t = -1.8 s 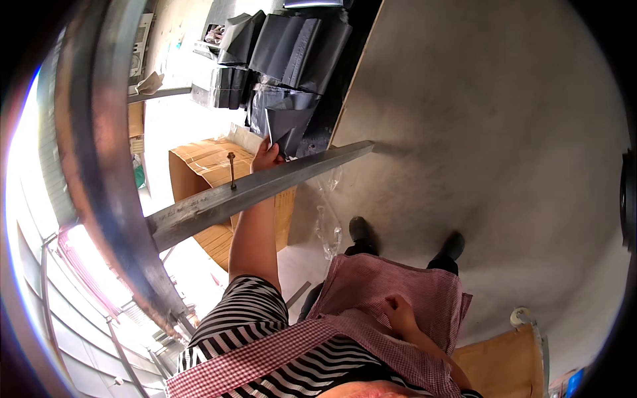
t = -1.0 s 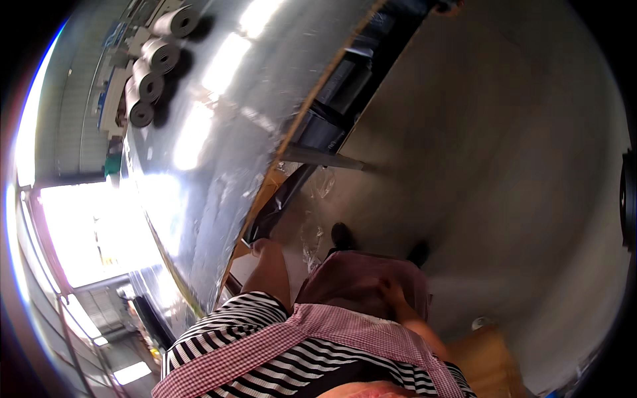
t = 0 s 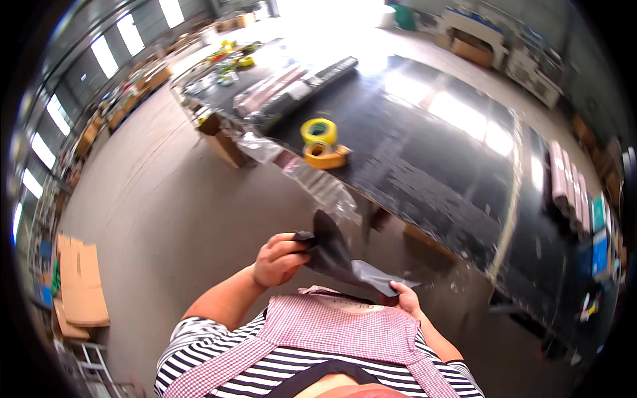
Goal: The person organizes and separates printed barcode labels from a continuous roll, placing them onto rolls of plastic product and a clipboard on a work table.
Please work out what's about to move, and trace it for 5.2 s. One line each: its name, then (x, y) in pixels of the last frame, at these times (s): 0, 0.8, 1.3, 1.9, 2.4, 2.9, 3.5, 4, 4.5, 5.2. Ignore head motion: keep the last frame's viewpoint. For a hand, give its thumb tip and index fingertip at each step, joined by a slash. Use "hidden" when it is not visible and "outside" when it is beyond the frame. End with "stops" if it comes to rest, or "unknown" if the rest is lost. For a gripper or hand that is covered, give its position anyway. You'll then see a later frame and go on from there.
gray plastic mailing bag: (343, 264) (196, 180) (213, 128) (266, 99) (278, 95) (283, 95) (284, 91) (286, 91) (301, 82) (279, 88)
pink wrapped roll with black circles: (261, 88) (261, 88) (261, 88) (279, 110) (274, 103) (234, 124) (243, 116) (241, 117) (256, 116) (264, 99)
left hand: (303, 257)/(306, 254) (151, 210)/(149, 208) (158, 140)/(160, 136) (223, 114)/(227, 110) (237, 105)/(239, 104) (238, 106)/(245, 98) (238, 99)/(244, 94) (239, 103)/(244, 93) (257, 88)/(262, 84) (235, 106)/(237, 104)
right hand: (393, 279)/(386, 280) (210, 132)/(213, 134) (227, 87)/(229, 85) (269, 88)/(283, 76) (250, 96)/(268, 89) (209, 127)/(221, 115) (230, 109)/(243, 99) (220, 113)/(239, 114) (223, 129)/(234, 128) (240, 104)/(249, 104)

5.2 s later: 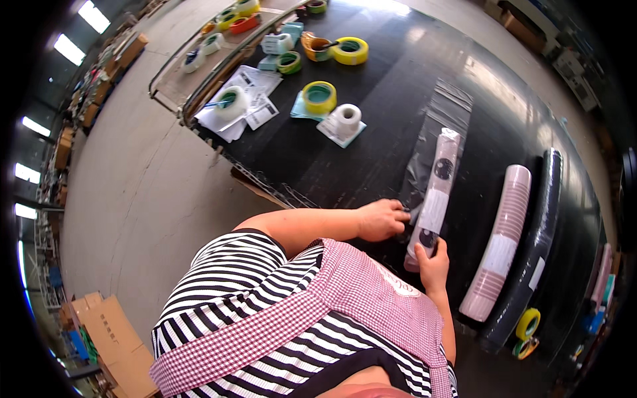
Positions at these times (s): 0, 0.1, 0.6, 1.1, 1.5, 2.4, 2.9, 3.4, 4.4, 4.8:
gray plastic mailing bag: (430, 144) (433, 134) (444, 117) stops
stack of blue-backed barcode label strips: (279, 48) (279, 48) (279, 48) (279, 48) (274, 49) (284, 41) (285, 37) (237, 8) (329, 128) (346, 134)
small white film roll: (284, 42) (284, 42) (284, 42) (284, 42) (287, 46) (296, 49) stops
medium blue label strip: hidden hidden hidden hidden hidden hidden hidden hidden (358, 161) (387, 161)
left hand: (393, 231)/(397, 227) (384, 234)/(389, 230) (290, 143)/(295, 138) (266, 53)/(267, 54) (286, 62)/(281, 52) (289, 60)/(281, 53) (292, 55)/(283, 48) (255, 22)/(260, 16) (344, 138)/(353, 134) (358, 149)/(362, 139)
right hand: (420, 246)/(433, 239) (420, 247)/(437, 240) (333, 182)/(342, 168) (297, 72)/(296, 62) (288, 50)/(290, 37) (297, 58)/(303, 43) (297, 57)/(307, 44) (332, 75)/(340, 63) (358, 159)/(361, 154) (382, 161)/(382, 154)

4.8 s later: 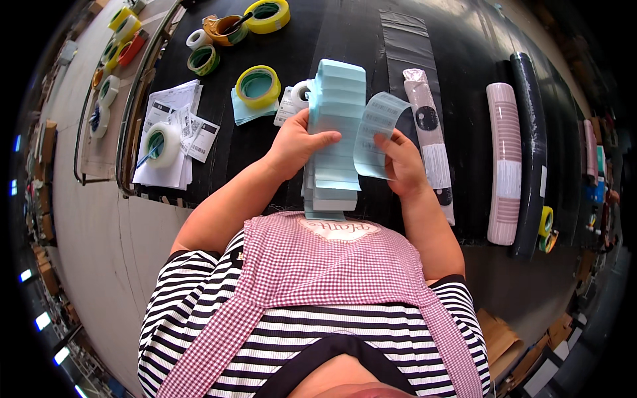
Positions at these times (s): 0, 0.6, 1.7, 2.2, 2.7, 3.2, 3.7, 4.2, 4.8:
stack of blue-backed barcode label strips: (334, 137) (351, 132) (413, 132) (434, 132) (441, 117) (412, 147) (398, 154) stops
left hand: (342, 136)/(337, 118) (344, 139)/(348, 125) (318, 143)/(328, 120) (310, 137)/(317, 128) (278, 88)/(278, 86) (247, 116)/(244, 116) (248, 115)/(243, 120) (249, 115)/(246, 119) (251, 112)/(246, 114)
right hand: (373, 137)/(367, 127) (366, 144)/(357, 133) (419, 136)/(405, 129) (441, 133)/(432, 125) (453, 119)/(438, 113) (420, 164)/(418, 149) (415, 184)/(412, 166) stops

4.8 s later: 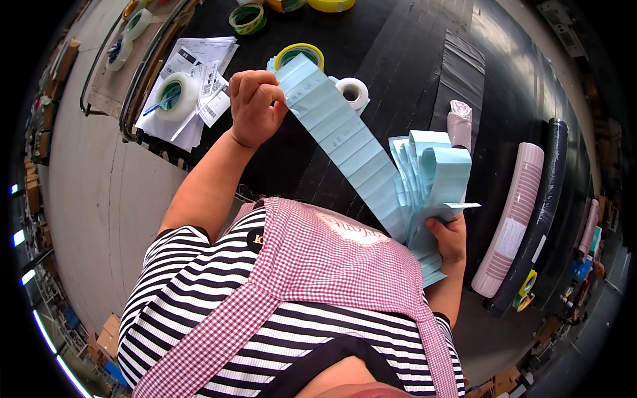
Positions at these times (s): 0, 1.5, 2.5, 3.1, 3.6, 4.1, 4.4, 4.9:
stack of blue-backed barcode label strips: (430, 189) (437, 178) (442, 150) (400, 151) (396, 152) stops
left hand: (285, 93)/(281, 95) (291, 65)/(287, 63) (323, 25)/(319, 27) (316, 44)/(327, 36) (366, 53)/(375, 40) (360, 51)/(368, 43) (366, 48)/(379, 43) (370, 40)/(373, 27)
right hand: (425, 222)/(431, 204) (428, 198)/(434, 177) (439, 167)/(447, 148) (396, 158)/(407, 143) (392, 164)/(430, 146) (397, 166)/(406, 153) (390, 167)/(396, 154) (406, 84)/(411, 69)

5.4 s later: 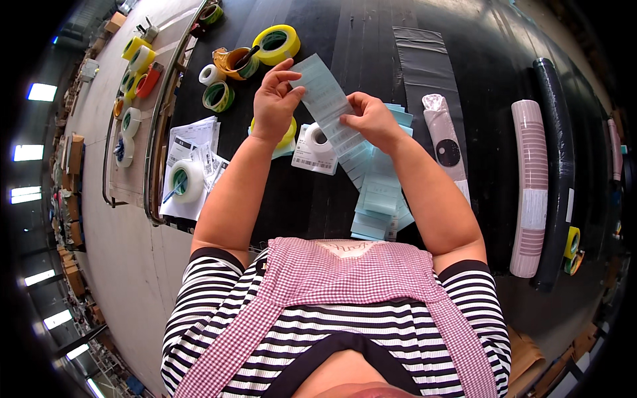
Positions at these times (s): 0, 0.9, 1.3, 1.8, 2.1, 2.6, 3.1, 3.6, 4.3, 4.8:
short blue label piece: hidden hidden hidden hidden hidden hidden (302, 128) (282, 115) (288, 170) (300, 178)
left hand: (303, 88)/(301, 76) (329, 112)/(330, 113) (312, 91)/(311, 102) (337, 119)/(334, 117) (338, 118)/(336, 115) (330, 119)/(328, 115) (320, 118)/(316, 117) (293, 101)/(292, 103) (291, 163)/(287, 148) (301, 175)/(301, 164)
right hand: (341, 119)/(337, 106) (344, 125)/(340, 122) (346, 124)/(346, 125) (343, 121)/(341, 123) (344, 116)/(341, 121) (341, 123)/(344, 127) (344, 121)/(345, 125) (345, 120)/(344, 122) (355, 107)/(356, 87) (297, 52)/(283, 41)

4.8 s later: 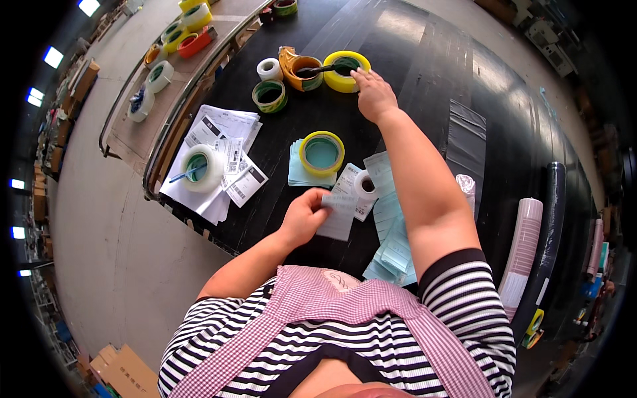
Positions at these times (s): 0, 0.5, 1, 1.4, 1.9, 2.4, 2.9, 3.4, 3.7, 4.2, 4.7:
thick yellow tape roll: (345, 71) (370, 98) (327, 242) (326, 245) (326, 245) (326, 245) (314, 239) (316, 238) (324, 242) (351, 259) (351, 259)
short blue label piece: (336, 216) (323, 224) (323, 245) (323, 245) (323, 245) (323, 245) (323, 245) hidden hidden hidden hidden
medium blue label strip: hidden hidden hidden (406, 239) (406, 239) (407, 243) (354, 239) (338, 241) (328, 270) stops
long blue label strip: hidden hidden hidden hidden hidden hidden (428, 229) (428, 229) (428, 229) (412, 237) (401, 256)
left hand: (330, 210)/(333, 200) (318, 225)/(314, 193) (309, 211)/(310, 201) (386, 170)/(373, 127) (387, 199)/(382, 147) (353, 204)/(352, 187) (306, 228)/(305, 212) (301, 223)/(303, 204) (309, 228)/(308, 207) (368, 260)/(375, 244) (347, 254)/(357, 257)
right hand: (363, 89)/(354, 71) (367, 128)/(370, 108) (341, 268)/(331, 255) (423, 208)/(424, 192) (417, 218)/(431, 166) (414, 223)/(420, 222) (381, 218)/(378, 214) (347, 215)/(345, 203) (421, 208)/(417, 202) (426, 212)/(437, 197) (404, 229)/(381, 206)

